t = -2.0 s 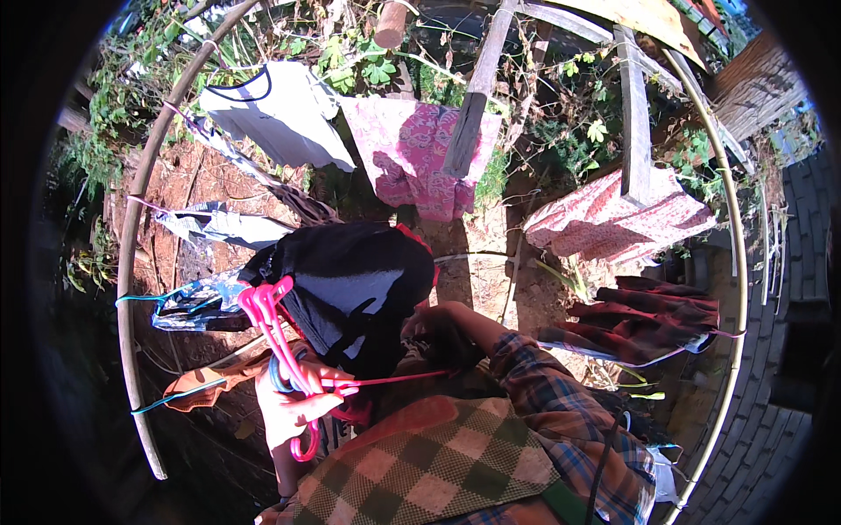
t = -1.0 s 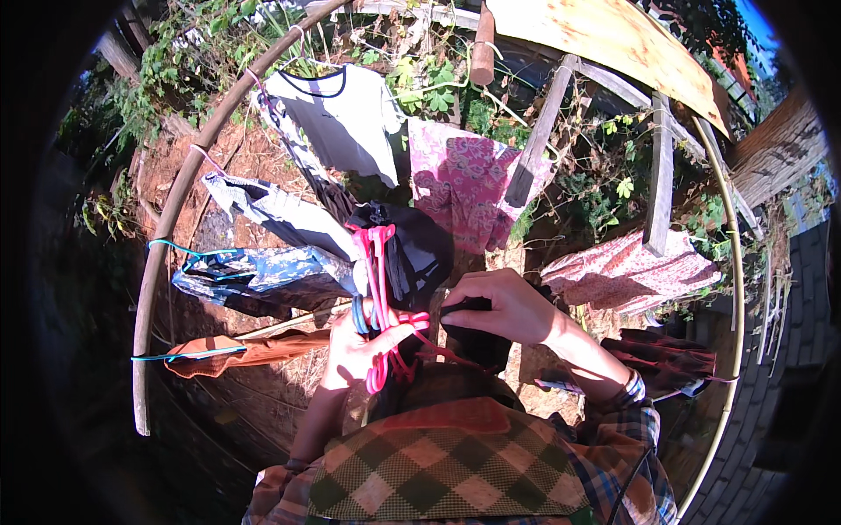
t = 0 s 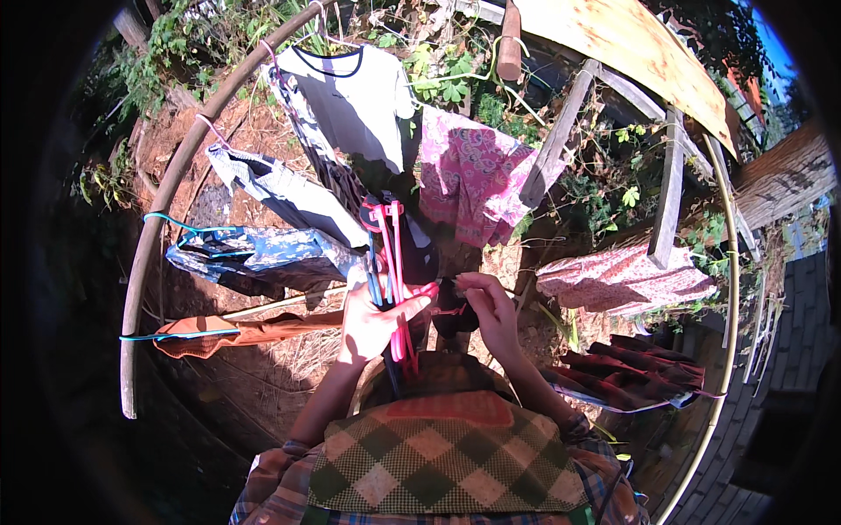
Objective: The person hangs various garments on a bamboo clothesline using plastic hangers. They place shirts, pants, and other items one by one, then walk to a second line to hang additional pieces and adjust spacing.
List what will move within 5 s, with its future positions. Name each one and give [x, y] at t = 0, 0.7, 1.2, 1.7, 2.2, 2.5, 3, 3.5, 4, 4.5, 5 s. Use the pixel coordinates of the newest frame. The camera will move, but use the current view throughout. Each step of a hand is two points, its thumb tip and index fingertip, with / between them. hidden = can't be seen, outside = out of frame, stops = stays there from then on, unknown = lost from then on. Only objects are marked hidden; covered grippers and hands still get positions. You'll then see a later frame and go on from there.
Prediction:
black underwear on pink hanger: [451, 308] [442, 330] [492, 314] [477, 307] [508, 341] [483, 354] [502, 320] [479, 335] [456, 328] [445, 304] [463, 272]
navy underwear on pink hanger: [405, 256] [402, 262] [393, 255] [384, 267] [392, 280] [394, 285] [396, 284] [430, 259] [421, 257] [397, 258] [403, 268]
left hand: [415, 303]/[403, 300] [390, 308]/[383, 302] [411, 348]/[393, 325] [417, 363]/[394, 348] [384, 380]/[360, 367] [380, 385]/[354, 374] [385, 369]/[361, 361] [427, 350]/[412, 343] [440, 331]/[434, 320] [413, 293]/[401, 302] [385, 275]/[384, 278]
right hand: [464, 298]/[462, 278] [421, 321]/[415, 308] [421, 335]/[415, 321] [422, 352]/[421, 333] [482, 300]/[476, 298] [464, 328]/[451, 323] [517, 296]/[515, 289] [469, 332]/[462, 316] [468, 309]/[455, 294] [477, 302]/[477, 286] [459, 318]/[451, 313]

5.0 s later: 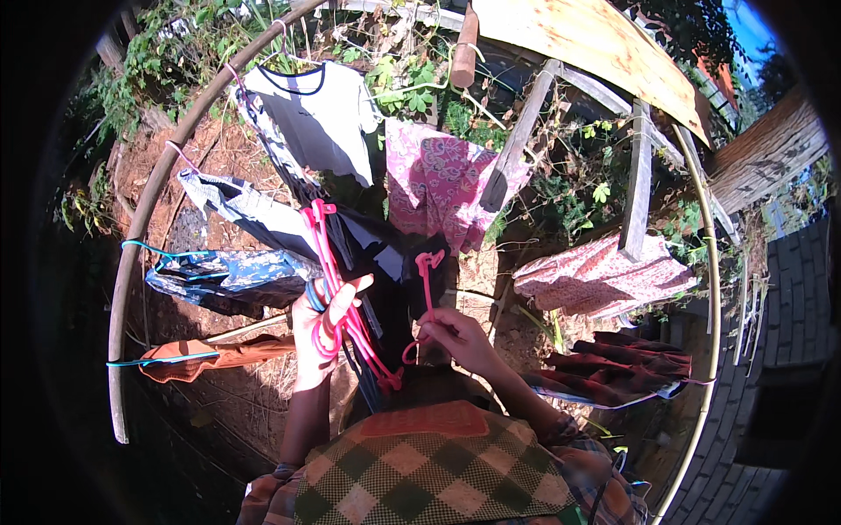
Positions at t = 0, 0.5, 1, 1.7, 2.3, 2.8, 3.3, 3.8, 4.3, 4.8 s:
black underwear on pink hanger: [427, 282] [478, 297] [501, 228] [473, 227] [487, 226] stops
navy underwear on pink hanger: [368, 282] [354, 274] [345, 290] [347, 284] [366, 275] [492, 265] [633, 170] [636, 155] [642, 163] [648, 157]
red and black underwear on pink hanger: hidden hidden hidden hidden hidden [362, 295] [339, 286] [328, 289] [337, 279] [336, 283]
left hand: [350, 290]/[351, 292] [311, 277]/[313, 278] [308, 291]/[310, 295] [311, 281]/[322, 286] [356, 273]/[363, 267] [338, 276]/[343, 268] [308, 276]/[315, 269] [287, 287]/[292, 278] [296, 271]/[302, 263] [294, 275]/[300, 266]
right hand: [430, 327]/[422, 323] [516, 276]/[510, 271] [523, 206]/[519, 200] [517, 199]/[509, 194] [394, 316]/[391, 308] [575, 287]/[580, 274] [697, 143]/[703, 145] [693, 119]/[697, 122] [700, 164]/[695, 156] [693, 164]/[692, 155]

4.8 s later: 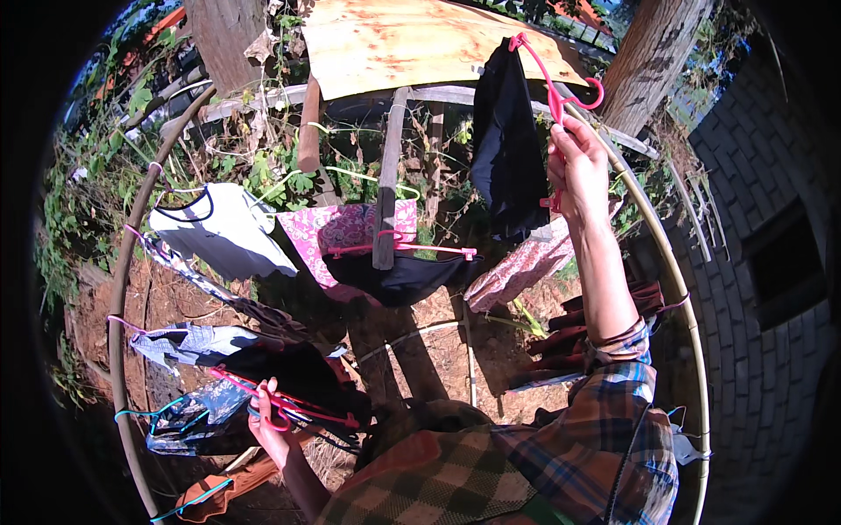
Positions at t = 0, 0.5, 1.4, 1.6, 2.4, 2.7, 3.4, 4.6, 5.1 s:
navy underwear on pink hanger: [510, 144] [482, 165] [404, 166] [397, 164] [406, 170] stops
red and black underwear on pink hanger: [296, 383] [292, 389] [293, 388] [295, 389] [314, 344] [379, 342] [452, 31] [610, 239] [574, 281]
bright pink bra on blue hanger: hidden hidden hidden hidden [292, 357] [306, 369] [300, 376] [325, 358] [352, 355]
dark navy bra on blue hanger: hidden hidden hidden hidden [334, 401] [331, 406] [325, 417] [338, 399] [357, 392]
left hand: [258, 392]/[261, 381] [259, 399]/[262, 390] [271, 400]/[273, 392] [274, 394]/[275, 386] [294, 373]/[295, 361] [278, 379]/[282, 368] [273, 391]/[276, 379] [276, 369]/[284, 356] [296, 356]/[315, 350]
right hand: [555, 127]/[553, 117] [512, 149]/[513, 139] [422, 147]/[411, 138] [421, 141]/[416, 128] [370, 347]/[363, 343] [445, 332]/[433, 320] outside [642, 209]/[641, 203] [606, 270]/[607, 263]

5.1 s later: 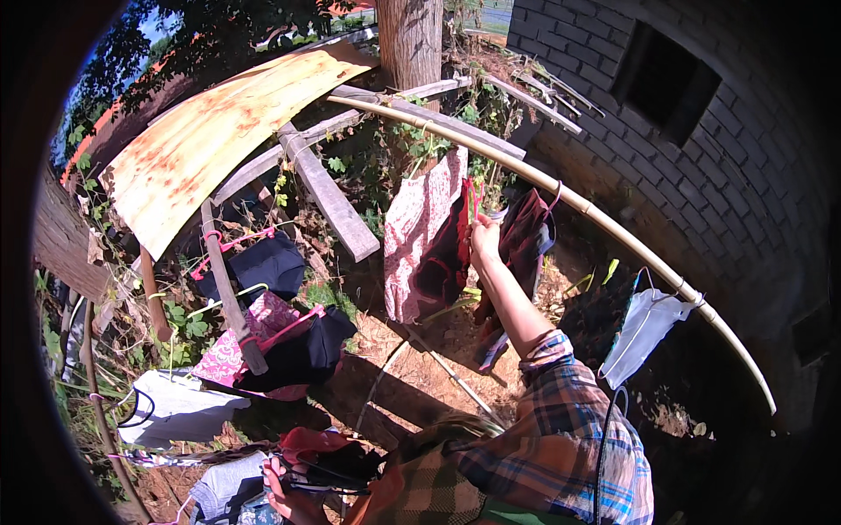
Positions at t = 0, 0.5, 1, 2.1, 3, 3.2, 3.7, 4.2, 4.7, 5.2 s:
red and black underwear on pink hanger: [451, 249] [473, 233] [462, 287] [592, 280] [655, 386] [681, 397] [676, 367] [663, 360] [665, 336] [663, 339]
bright pink bra on blue hanger: [313, 444] [322, 424] [345, 435] [406, 428] [467, 413] [473, 408] [480, 408] [485, 409] [463, 402] [486, 388]
dark navy bra on blue hanger: [339, 469] [346, 455] [359, 458] [394, 454] [441, 437] [444, 433] [447, 436] [451, 435] [440, 429] [448, 425]
left hand: [273, 472]/[285, 458] [274, 462]/[284, 447] [280, 442]/[288, 430] [328, 429]/[333, 414] [374, 393]/[389, 383] [374, 391]/[387, 380] [384, 399]/[400, 383] [395, 396]/[404, 383] [377, 388]/[383, 374] [399, 389]/[409, 382]
right hand: [472, 218]/[469, 212] [482, 180]/[483, 176] [478, 288]/[479, 277] [616, 270]/[615, 265] [704, 381]/[701, 376] [718, 378]/[715, 374] [710, 353]/[711, 349] [697, 337]/[693, 330] [689, 325]/[688, 315] [690, 322]/[695, 311]

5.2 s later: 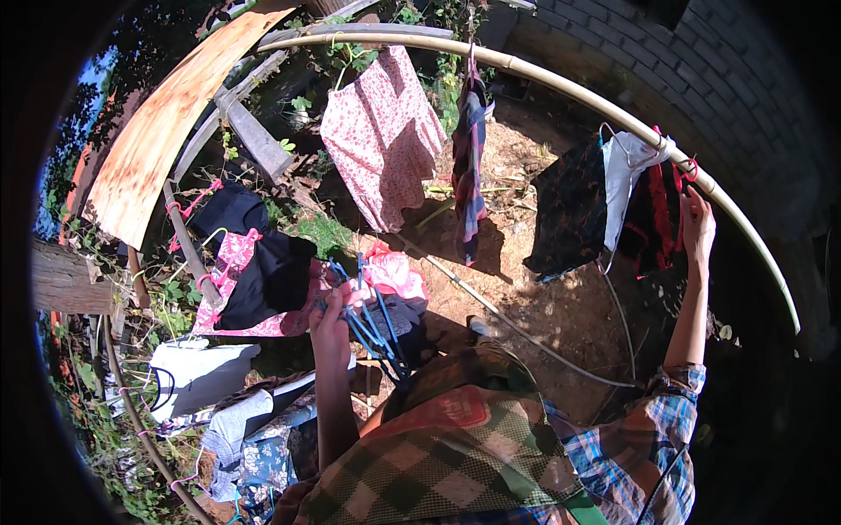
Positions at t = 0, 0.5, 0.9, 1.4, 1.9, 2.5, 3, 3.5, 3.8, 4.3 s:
bright pink bra on blue hanger: [390, 276] [413, 238] [420, 224] [455, 241] [492, 240] [552, 137] [545, 156] [538, 151] stops
dark navy bra on blue hanger: [392, 325] [399, 310] [409, 314] [462, 290] [499, 290] [424, 306] [420, 285] [419, 232] [412, 170] [404, 117]
pale pink bra on blue hanger: hidden [376, 268] hidden hidden hidden hidden [377, 256] [382, 222] [364, 220] [350, 214]
left hand: [332, 292]/[344, 285] [367, 335]/[382, 317] [372, 302]/[392, 283] [430, 275]/[442, 260] [462, 272]/[479, 258] [387, 273]/[410, 267] [343, 254]/[389, 252] [333, 218]/[369, 215] [322, 195]/[364, 196] [312, 195]/[351, 203]
right hand: [684, 194]/[690, 182] [419, 274]/[424, 266] [423, 247]/[427, 241] [426, 311]/[431, 303] [468, 286]/[466, 281] [557, 118]/[541, 124] [556, 155]/[559, 148] [402, 238]/[404, 245] [407, 107]/[401, 118] [409, 78]/[411, 83]

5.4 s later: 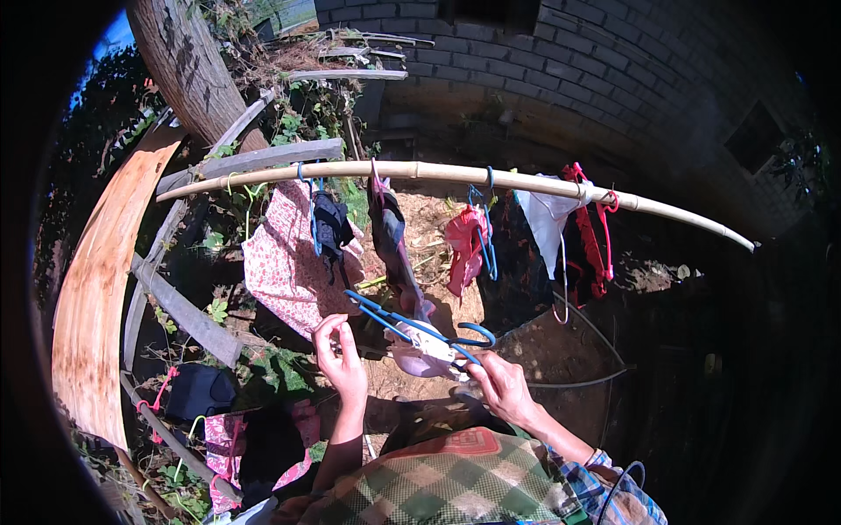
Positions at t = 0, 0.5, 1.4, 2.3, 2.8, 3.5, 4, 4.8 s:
red and black underwear on pink hanger: [591, 236] [591, 236] [591, 236] [591, 236] [591, 236] [591, 236] [530, 340] [640, 336]
bright pink bra on blue hanger: [468, 243] [474, 248] [430, 212] [413, 230] [419, 242] stops
pale pink bra on blue hanger: [423, 349] [516, 339] [503, 294] [489, 238] stops
left hand: [344, 325]/[342, 319] [496, 197]/[492, 192] [423, 193]/[425, 190] [411, 197]/[402, 181] [439, 411]/[437, 395] [461, 398]/[443, 387] [469, 398]/[458, 379] [624, 340]/[619, 339]
right hand: [470, 369]/[470, 363] [544, 348]/[544, 344] [533, 316]/[531, 316] [548, 292]/[555, 282] [551, 397]/[552, 396] [516, 362]/[518, 360] [532, 352]/[533, 352] [637, 344]/[646, 328]

